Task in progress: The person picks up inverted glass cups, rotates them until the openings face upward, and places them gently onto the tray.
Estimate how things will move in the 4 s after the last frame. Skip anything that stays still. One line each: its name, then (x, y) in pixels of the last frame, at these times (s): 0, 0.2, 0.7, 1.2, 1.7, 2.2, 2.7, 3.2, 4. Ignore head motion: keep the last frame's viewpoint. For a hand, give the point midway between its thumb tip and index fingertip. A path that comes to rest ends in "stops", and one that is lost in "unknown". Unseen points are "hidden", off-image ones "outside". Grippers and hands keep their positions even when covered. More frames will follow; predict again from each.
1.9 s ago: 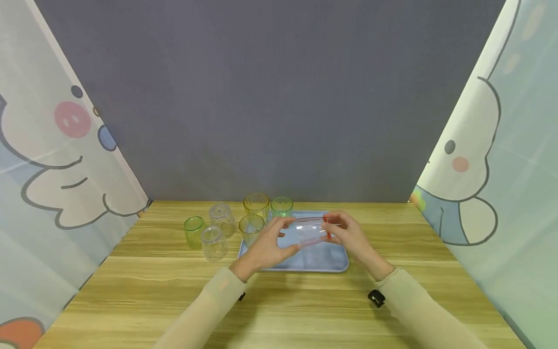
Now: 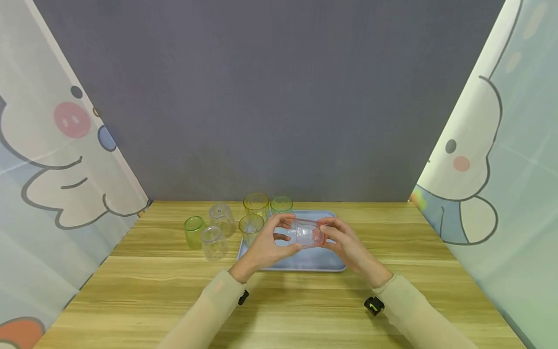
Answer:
pink glass cup: (307, 234) (306, 234) (304, 234) (295, 232) (292, 230) (290, 230) stops
right hand: (320, 229) (320, 230) (318, 242) (322, 256) (324, 266) (326, 272) (327, 278) stops

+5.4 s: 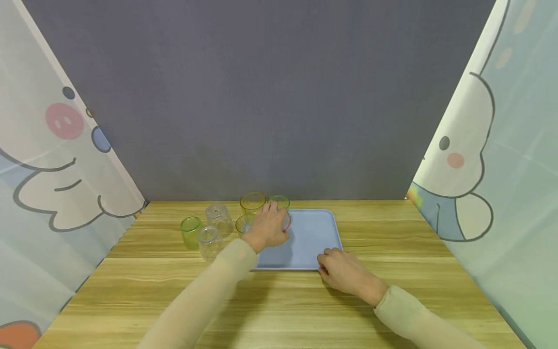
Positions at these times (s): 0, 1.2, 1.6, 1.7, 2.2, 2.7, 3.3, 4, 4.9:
left hand: (285, 227) (283, 227) (279, 229) (277, 230) (268, 230) (260, 229) (250, 231) (228, 233) (213, 233)

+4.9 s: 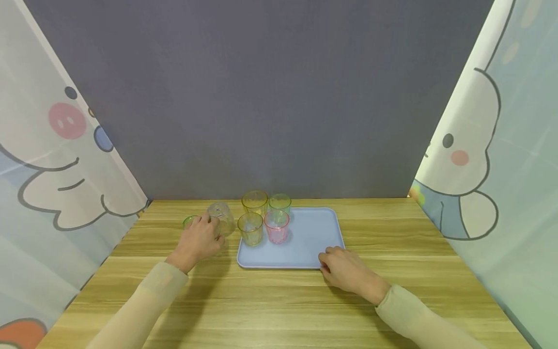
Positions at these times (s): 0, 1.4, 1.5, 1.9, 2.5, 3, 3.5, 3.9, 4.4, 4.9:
clear glass cup: (214, 242) (217, 244) (217, 245) (221, 246) (230, 248) (239, 250) (246, 250) (249, 251) (254, 251) (261, 249)
left hand: (216, 232) (215, 239) (215, 239) (218, 240) (228, 241) (234, 245) (240, 244) (242, 243) (242, 241) (247, 240)
right hand: (327, 276) (326, 276) (326, 276) (327, 274) (327, 275) (323, 270) (320, 267) (320, 264) (316, 260) (315, 254)

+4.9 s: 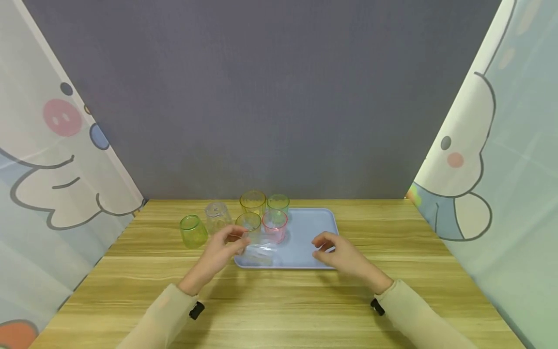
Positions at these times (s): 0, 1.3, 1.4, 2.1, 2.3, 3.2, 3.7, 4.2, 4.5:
clear glass cup: (260, 249) (270, 240) (270, 240) (275, 238) (276, 239) (283, 237) stops
left hand: (246, 239) (255, 232) (256, 232) (259, 230) (260, 231) (267, 230) (270, 233) (270, 234) (267, 230)
right hand: (313, 254) (308, 240) (307, 239) (304, 236) (303, 236) (299, 235) stops

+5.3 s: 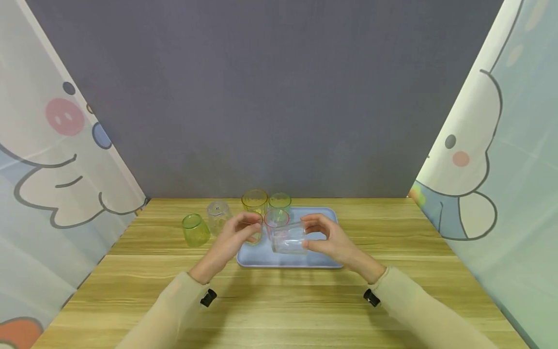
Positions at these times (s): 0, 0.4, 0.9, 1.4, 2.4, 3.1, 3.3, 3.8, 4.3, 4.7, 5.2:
clear glass cup: (290, 238) (295, 238) (300, 240) (303, 242) (307, 243) (309, 243) (309, 243) (310, 240) (313, 237) (315, 231) (314, 221)
left hand: (258, 225) (254, 223) (240, 215) (231, 209) (225, 207) stops
right hand: (302, 234) (305, 234) (309, 238) (312, 240) (315, 240) (317, 241) (316, 240) (317, 237) (318, 233) (317, 226) (313, 217)

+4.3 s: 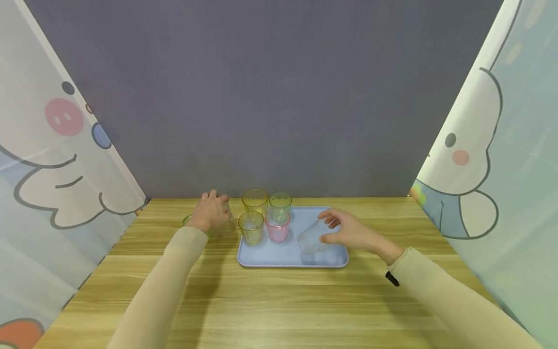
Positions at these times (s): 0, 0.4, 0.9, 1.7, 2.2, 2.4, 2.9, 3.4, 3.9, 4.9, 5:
clear glass cup: (315, 236) (316, 230) (315, 220) (313, 206) (311, 202) (310, 203) (308, 205) (307, 207) (306, 207) stops
right hand: (319, 232) (318, 225) (314, 217) (310, 202) (308, 199) (308, 199) (305, 200) (303, 203) (302, 202) (297, 201) (297, 201)

